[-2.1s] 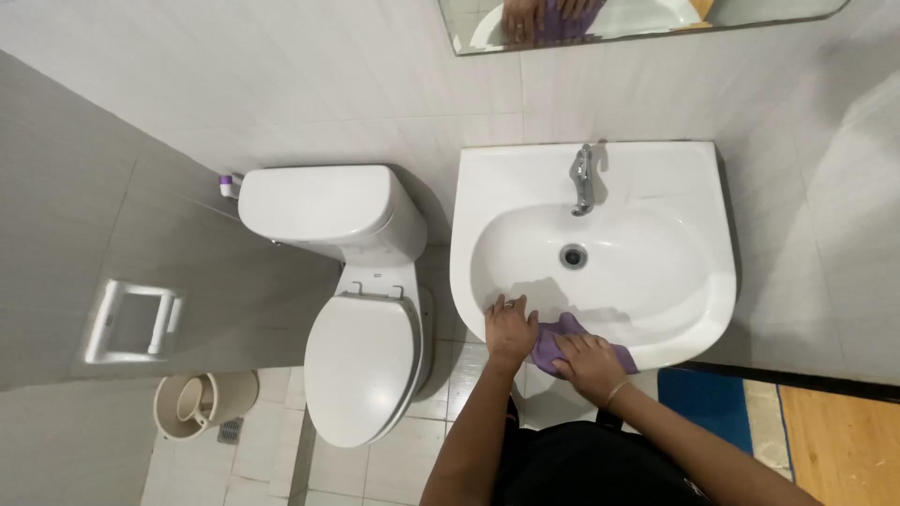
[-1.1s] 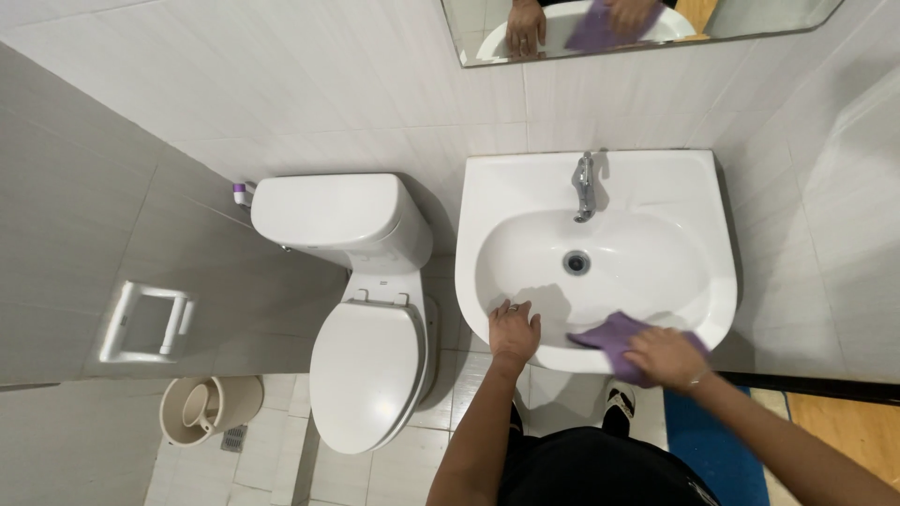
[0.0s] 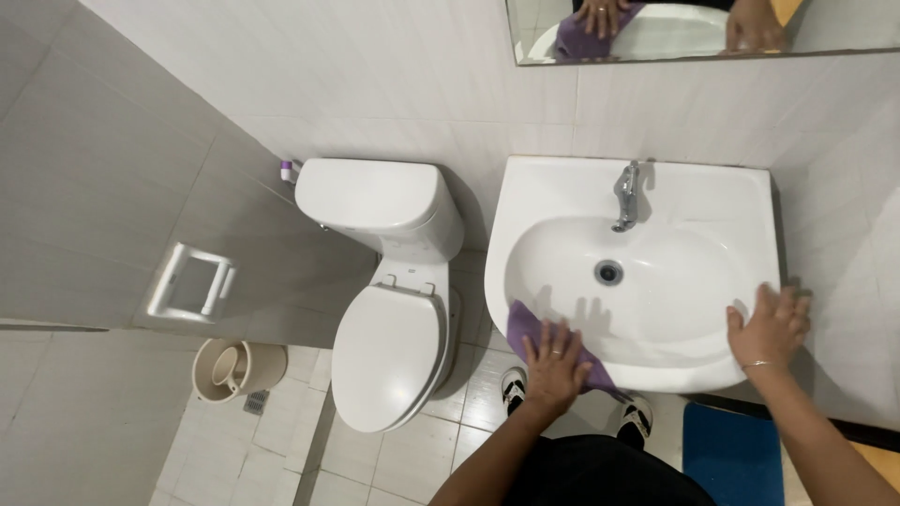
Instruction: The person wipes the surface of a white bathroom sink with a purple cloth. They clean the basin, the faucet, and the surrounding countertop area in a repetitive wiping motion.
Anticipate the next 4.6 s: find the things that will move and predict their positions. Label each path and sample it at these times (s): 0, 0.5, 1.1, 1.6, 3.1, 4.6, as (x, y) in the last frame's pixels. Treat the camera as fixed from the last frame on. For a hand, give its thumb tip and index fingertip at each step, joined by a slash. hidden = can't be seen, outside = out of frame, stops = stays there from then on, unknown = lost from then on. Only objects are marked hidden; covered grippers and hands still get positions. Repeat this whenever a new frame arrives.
purple cloth: (548, 346) (523, 309) (541, 180) (542, 195) (518, 263) (527, 328)
left hand: (593, 362)/(577, 328) (524, 287)/(503, 260) (572, 178)/(551, 160) (559, 179)/(547, 157) (528, 239)/(501, 214) (557, 348)/(535, 313)
right hand: (734, 310)/(765, 286) (724, 302)/(786, 284) (726, 299)/(787, 281) (728, 302)/(787, 280) (733, 299)/(788, 278) (535, 363)/(530, 328)

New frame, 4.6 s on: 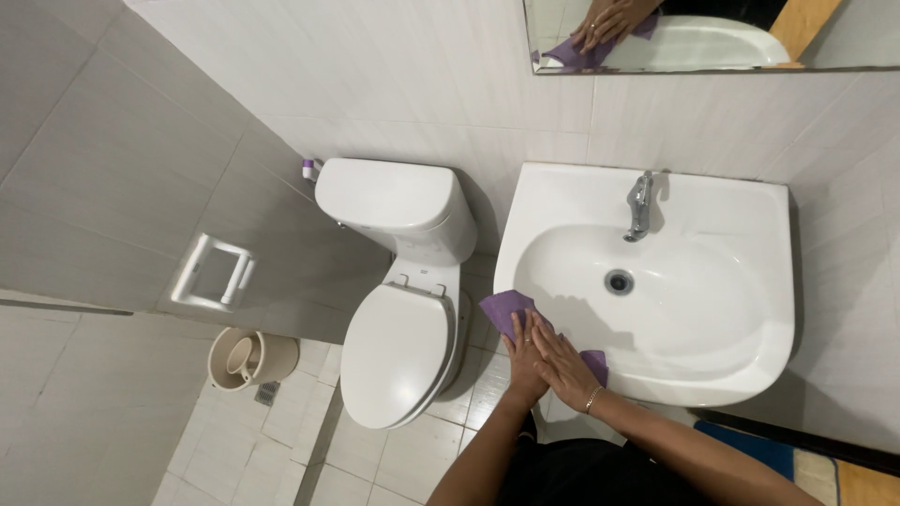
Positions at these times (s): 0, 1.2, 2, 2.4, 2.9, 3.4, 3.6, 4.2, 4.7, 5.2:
purple cloth: (532, 329) (592, 352) (596, 360) (736, 324) (739, 250) (708, 207) (745, 221) (729, 325) (620, 371) (674, 373)
left hand: (561, 351)/(541, 315) (566, 310)/(551, 297) (564, 311)/(550, 298) (567, 313)/(550, 298) (570, 308)/(549, 293) (569, 306)/(548, 291) (569, 308)/(547, 293) (569, 308)/(551, 292) (566, 320)/(546, 302) (566, 316)/(549, 299)
right hand: (538, 364)/(534, 330) (577, 360)/(582, 365) (597, 369)/(593, 363) (757, 341)/(751, 314) (747, 245)/(775, 225) (669, 208)/(682, 184) (733, 218)/(753, 195) (712, 364)/(729, 335) (609, 382)/(616, 369) (635, 381)/(646, 386)

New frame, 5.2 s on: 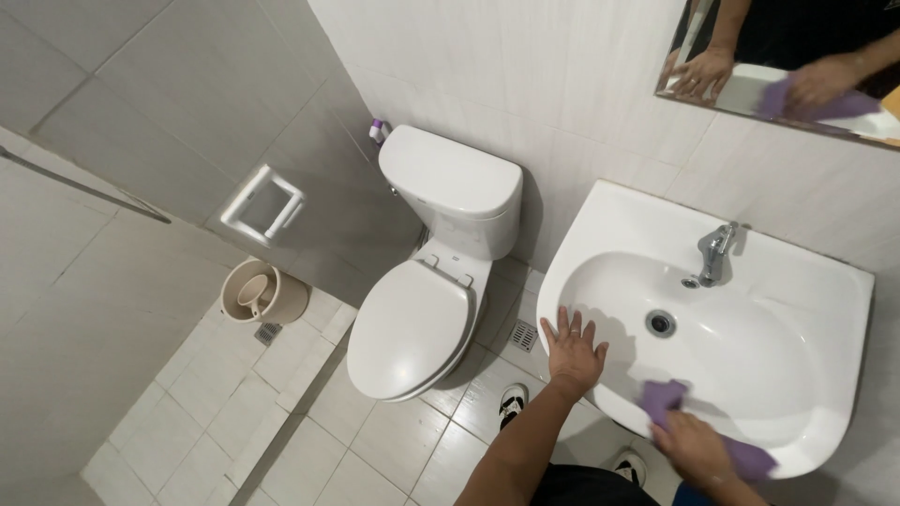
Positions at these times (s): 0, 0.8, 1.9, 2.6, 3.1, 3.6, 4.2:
purple cloth: (696, 429) (678, 429) (669, 422) (652, 417) (659, 414) (719, 430) (731, 427)
right hand: (653, 425)/(661, 433) (635, 426)/(646, 421) (652, 443)/(659, 418) (628, 429)/(636, 407) (618, 418)/(630, 406) (690, 446)/(702, 436) (730, 453)/(736, 440)

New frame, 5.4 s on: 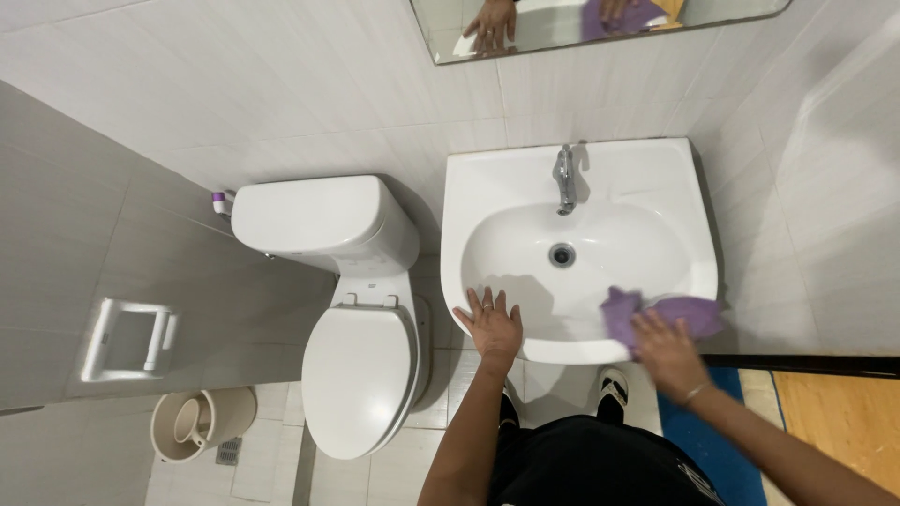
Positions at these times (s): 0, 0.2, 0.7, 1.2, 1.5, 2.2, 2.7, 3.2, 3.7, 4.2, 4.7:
purple cloth: (657, 316) (580, 340) (671, 291) (558, 337) (564, 334) (474, 312) (486, 319) (495, 326) (523, 337) (502, 328) (517, 332)
left hand: (515, 306)/(500, 295) (514, 307)/(501, 295) (515, 308)/(501, 294) (518, 305)/(503, 291) (591, 316)/(576, 295) (484, 313)/(464, 288) (506, 322)/(477, 298) (506, 313)/(482, 291) (574, 352)/(565, 320) (537, 332)/(515, 308) (539, 341)/(523, 307)
right hand: (635, 351)/(627, 325) (563, 368)/(555, 344) (678, 312)/(673, 296) (548, 364)/(540, 344) (550, 368)/(560, 369) (680, 272)/(710, 248) stops

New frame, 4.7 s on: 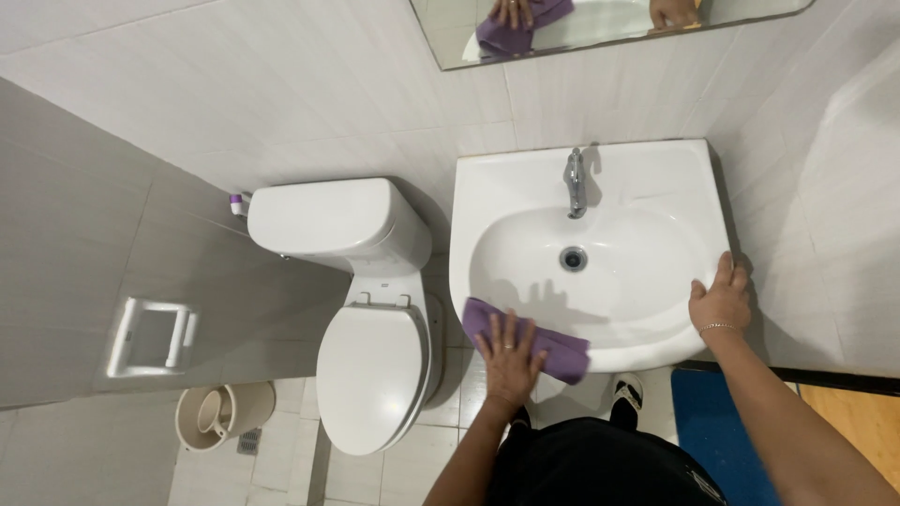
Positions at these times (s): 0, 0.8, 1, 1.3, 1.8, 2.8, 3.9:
purple cloth: (525, 340) (474, 223) (502, 193) (490, 207) (473, 274) (596, 356) (597, 346)
left hand: (546, 350)/(532, 315) (507, 220)/(483, 196) (535, 187)/(511, 165) (509, 196)/(493, 174) (487, 286)/(483, 255) (612, 351)/(609, 316) (533, 303)/(525, 295)
right hand: (699, 281)/(730, 255) (692, 276)/(724, 250) (693, 275)/(725, 248) (695, 277)/(726, 251) (693, 278)/(725, 251) (698, 287)/(728, 257) (572, 351)/(575, 349)

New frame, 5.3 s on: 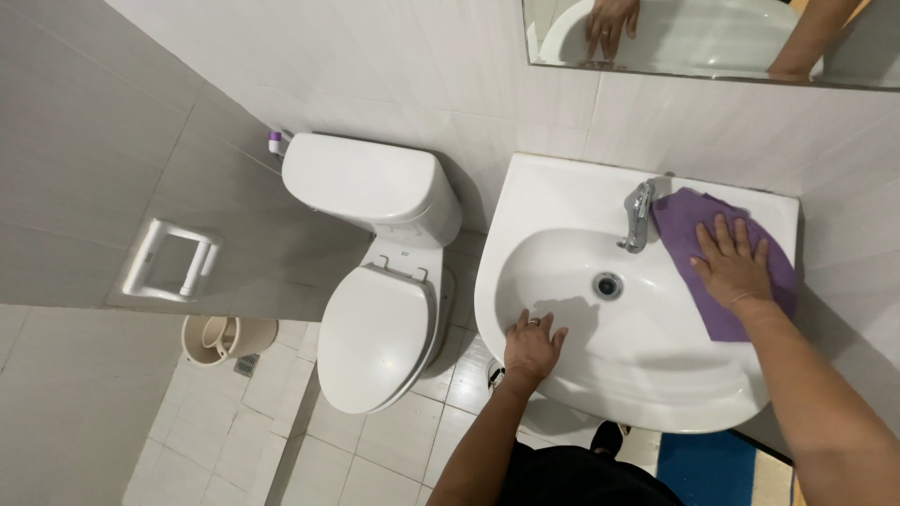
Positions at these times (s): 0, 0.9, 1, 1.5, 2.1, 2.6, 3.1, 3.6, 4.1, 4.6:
purple cloth: (720, 260) (722, 380) (674, 395) (638, 398) (666, 403) (693, 394) (730, 367) (702, 407) (745, 358) (749, 260)
right hand: (694, 256)/(701, 226) (697, 411)/(718, 380) (651, 419)/(667, 385) (620, 424)/(615, 386) (628, 434)/(644, 388) (712, 429)/(688, 392) (776, 412)/(766, 377) (680, 420)/(699, 413) (728, 366)/(768, 344) (738, 260)/(777, 244)

